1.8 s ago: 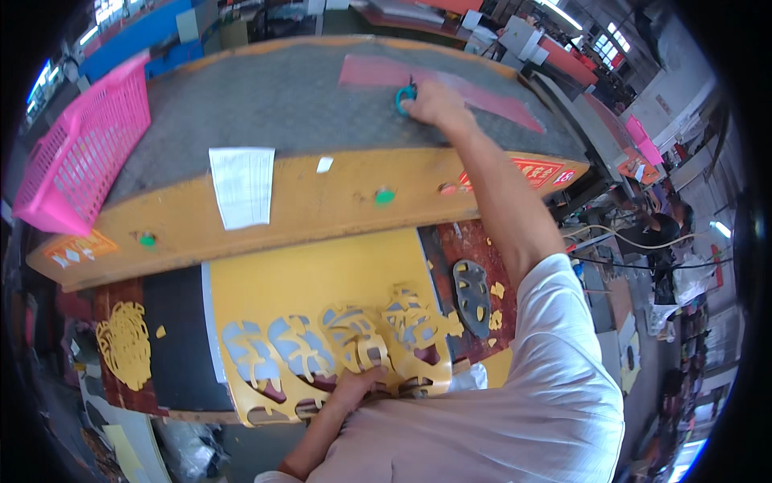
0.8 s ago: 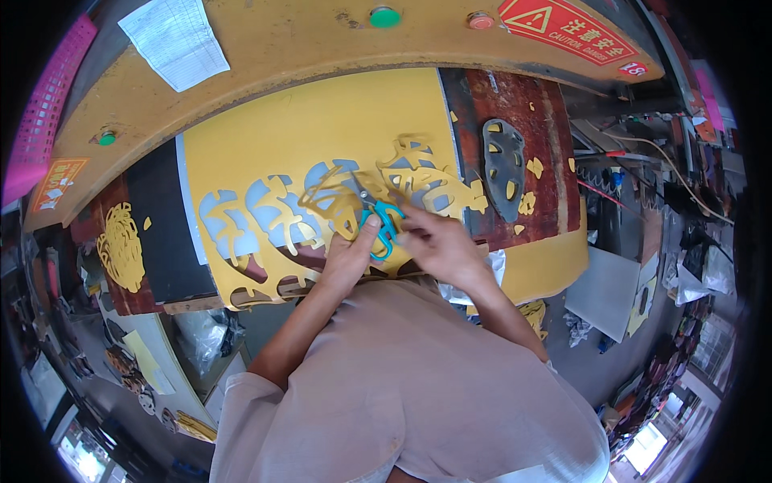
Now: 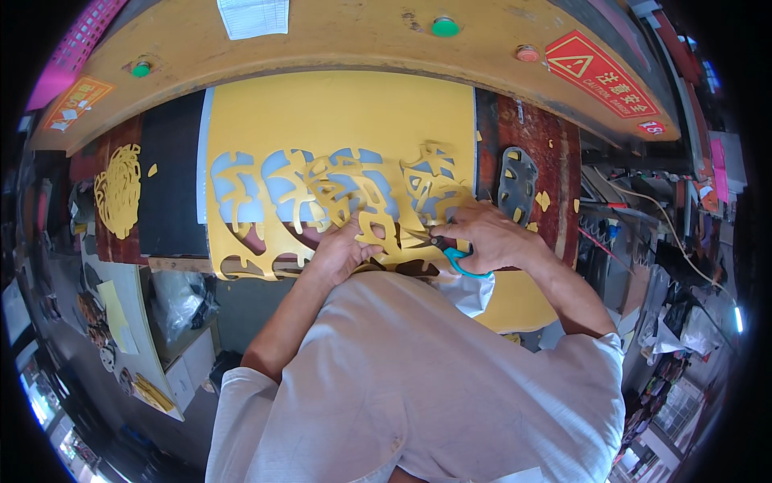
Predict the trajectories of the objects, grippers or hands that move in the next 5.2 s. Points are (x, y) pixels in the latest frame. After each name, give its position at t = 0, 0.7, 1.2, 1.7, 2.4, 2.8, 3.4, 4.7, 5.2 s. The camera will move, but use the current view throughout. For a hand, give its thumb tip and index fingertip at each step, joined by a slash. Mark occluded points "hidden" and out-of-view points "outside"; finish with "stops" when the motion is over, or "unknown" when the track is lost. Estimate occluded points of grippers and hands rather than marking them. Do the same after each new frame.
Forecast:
teal-handled scissors: (446, 249) (430, 257) (427, 258) (424, 254) (428, 254) (429, 252) (432, 251) (461, 213) (399, 216)
yellow perforated cutout piece: (358, 203) (378, 203) (392, 204) (391, 205) (398, 204) (395, 195) (396, 196) (337, 168) (344, 152)
left hand: (357, 209)/(372, 210) (382, 194)/(394, 206) (395, 235)/(392, 221) (390, 221)/(389, 208) (396, 218)/(395, 210) (396, 214)/(394, 207) (397, 210)/(396, 205) (346, 168)/(346, 159) (351, 160)/(352, 143)
right hand: (459, 260)/(437, 234) (440, 264)/(416, 244) (439, 262)/(414, 243) (436, 256)/(408, 242) (439, 257)/(408, 244) (442, 255)/(411, 245) (446, 252)/(415, 244) (451, 237)/(446, 194) (385, 228)/(408, 180)

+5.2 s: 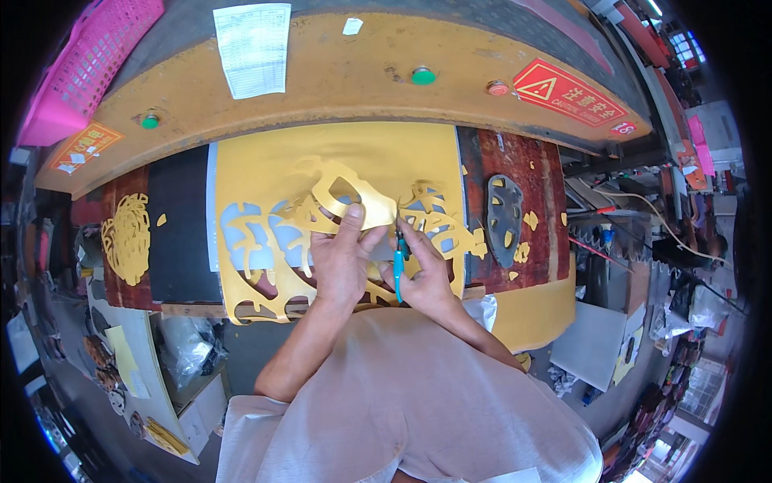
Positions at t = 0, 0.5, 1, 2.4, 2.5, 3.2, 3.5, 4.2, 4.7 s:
teal-handled scissors: (399, 254) (394, 262) (409, 248) (496, 245) (494, 243) (475, 224) (458, 237) (473, 196) (453, 206)
yellow perforated cutout piece: (346, 200) (254, 245) (207, 283) hidden hidden hidden hidden hidden hidden
yellow perforated cutout piece: (428, 214) (428, 214) (428, 214) (434, 212) (434, 212) (418, 235) (406, 248) (424, 216) (423, 209)
left hand: (353, 207)/(352, 191) (242, 257)/(248, 234) (196, 292)/(200, 273) (425, 231)/(426, 210) (424, 232)/(423, 213) (397, 254)/(395, 235) (402, 208)/(395, 199) (407, 210)/(415, 215) (405, 211)/(409, 215)
right hand: (388, 266)/(404, 221) (395, 275)/(390, 236) (413, 259)/(416, 220) (497, 253)/(505, 239) (495, 251)/(503, 237) (475, 219)/(463, 218) (455, 242)/(454, 225) (473, 207)/(474, 179) (475, 209)/(469, 182)

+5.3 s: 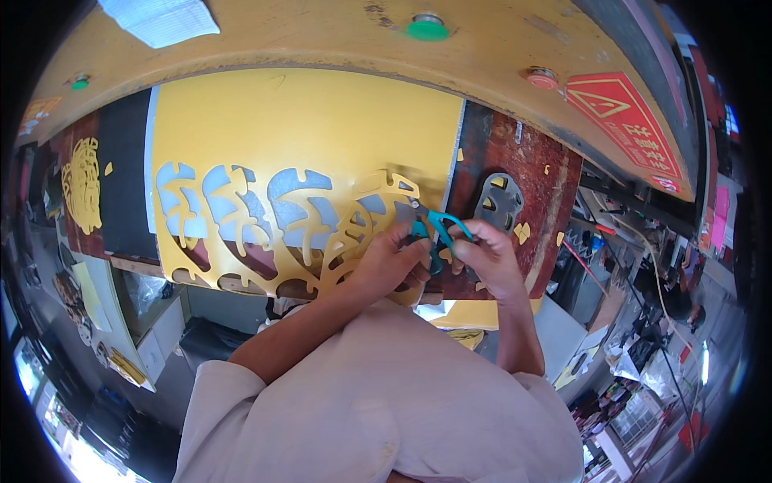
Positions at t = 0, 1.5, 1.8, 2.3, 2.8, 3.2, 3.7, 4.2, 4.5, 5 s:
teal-handled scissors: (432, 225) (449, 174) (452, 174) (416, 173) (419, 172) (419, 170) (419, 166) (415, 162) (412, 160) (407, 157)
yellow perforated cutout piece: (380, 211) (388, 193) stops
left hand: (427, 239)/(428, 240) (378, 186)/(391, 196) (383, 193)/(396, 209) (385, 193)/(399, 212) (387, 195)/(397, 214) (388, 195)/(397, 210) (389, 196)/(399, 209) (393, 196)/(403, 210) stops
right hand: (463, 239)/(456, 229) (446, 181)/(446, 188) (451, 182)/(451, 190) (414, 183)/(418, 188) (416, 185)/(405, 177) (420, 184)/(410, 177) (423, 181)/(410, 175) (423, 173)/(403, 168) (421, 171)/(407, 168) (416, 167)/(416, 166)

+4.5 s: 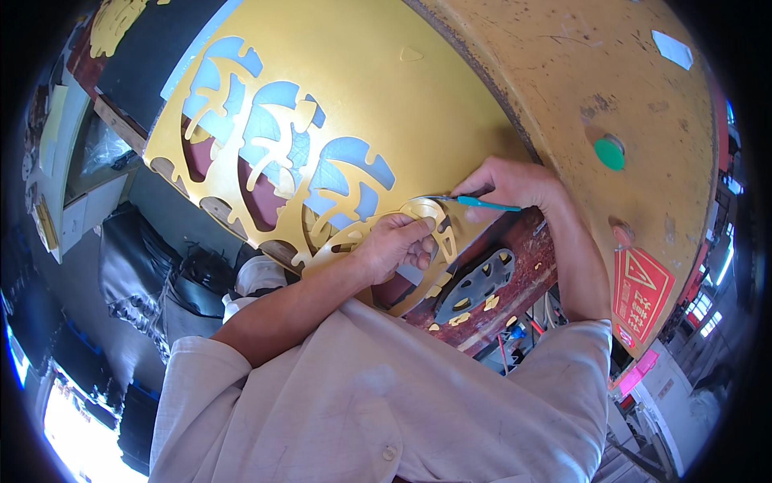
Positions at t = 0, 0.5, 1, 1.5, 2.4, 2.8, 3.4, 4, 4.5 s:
teal-handled scissors: (466, 200) (465, 196) (463, 201) (485, 234) (460, 170) (410, 253) (383, 266) (359, 280) (363, 279)
yellow perforated cutout piece: (422, 216) (422, 215) (422, 216) (418, 230) (383, 239) (367, 224) (373, 214) (368, 217) (368, 219)
left hand: (430, 219)/(430, 237) (432, 222)/(431, 238) (430, 224)/(426, 243) (427, 244)/(423, 255) (377, 267)/(376, 271) (365, 246)/(357, 253) (383, 213)/(389, 216) (372, 221)/(385, 222) (373, 228)/(380, 229)
right hand: (469, 216)/(454, 203) (469, 211)/(465, 208) (460, 219)/(454, 208) (482, 252)/(476, 227) (438, 174)/(470, 158) (380, 258)/(414, 230) (354, 269)/(406, 233) (328, 276)/(394, 244) (333, 274)/(386, 250)

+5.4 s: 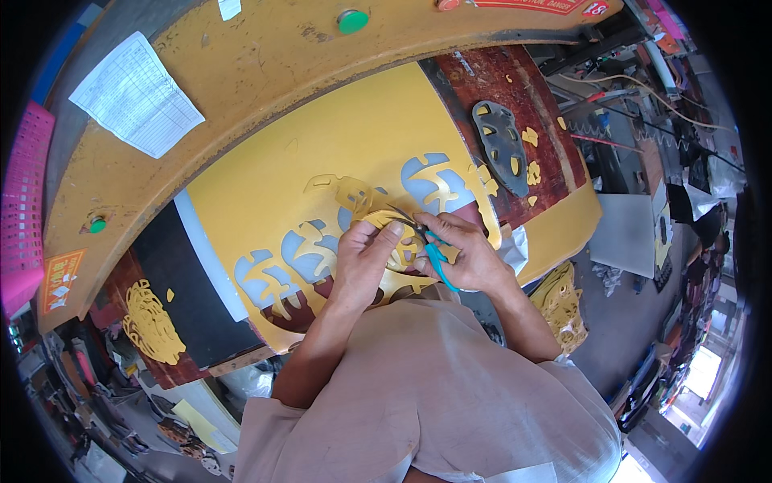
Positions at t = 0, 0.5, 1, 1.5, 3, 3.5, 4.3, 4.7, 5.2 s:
teal-handled scissors: (431, 245) (433, 245) (435, 244) (436, 245) (441, 252) (439, 252) (442, 253) (458, 219) (441, 244)
yellow perforated cutout piece: (384, 220) (382, 222) (382, 224) (383, 226) (392, 234) stops
left hand: (398, 219)/(402, 222) (396, 225)/(402, 222) (400, 229)/(403, 225) (404, 234)/(410, 231) (410, 245)/(414, 241) (409, 245)/(414, 242) (409, 250)/(414, 246) (404, 237)/(409, 234) (395, 233)/(402, 236)
right hand: (418, 264)/(415, 214) (421, 261)/(417, 223) (426, 262)/(419, 223) (428, 266)/(422, 223) (439, 271)/(423, 231) (437, 270)/(424, 231) (442, 272)/(425, 237) (442, 240)/(445, 203) (429, 268)/(424, 222)

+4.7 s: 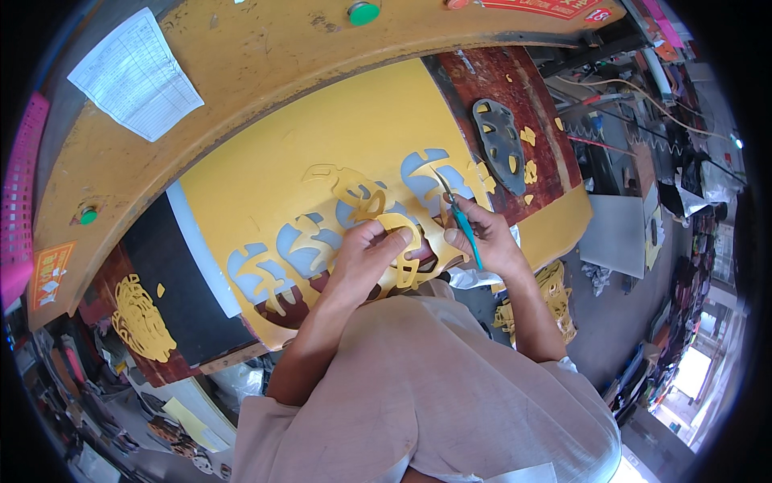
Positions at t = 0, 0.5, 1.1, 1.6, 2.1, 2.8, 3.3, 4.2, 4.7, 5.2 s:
teal-handled scissors: (458, 215) (441, 240) (434, 246) (435, 247) (436, 252) (435, 251) (435, 252) (454, 224) (431, 146) (401, 244)
yellow perforated cutout piece: (391, 225) (390, 226) (388, 231) (388, 231) (390, 236) (390, 236) (390, 237) (387, 231) (366, 228) (356, 249)
left hand: (405, 231)/(409, 229) (396, 227)/(402, 231) (398, 235)/(404, 233) (398, 238)/(406, 236) (397, 242)/(406, 242) (397, 240)/(405, 243) (396, 244)/(403, 247) (392, 230)/(399, 224) (360, 224)/(369, 238) (354, 249)/(365, 245)
right hand: (443, 236)/(445, 199) (429, 264)/(424, 217) (426, 271)/(415, 225) (430, 268)/(414, 227) (431, 269)/(415, 233) (429, 276)/(413, 231) (433, 270)/(415, 236) (443, 240)/(455, 201) (433, 173)/(421, 137) (419, 253)/(373, 223)

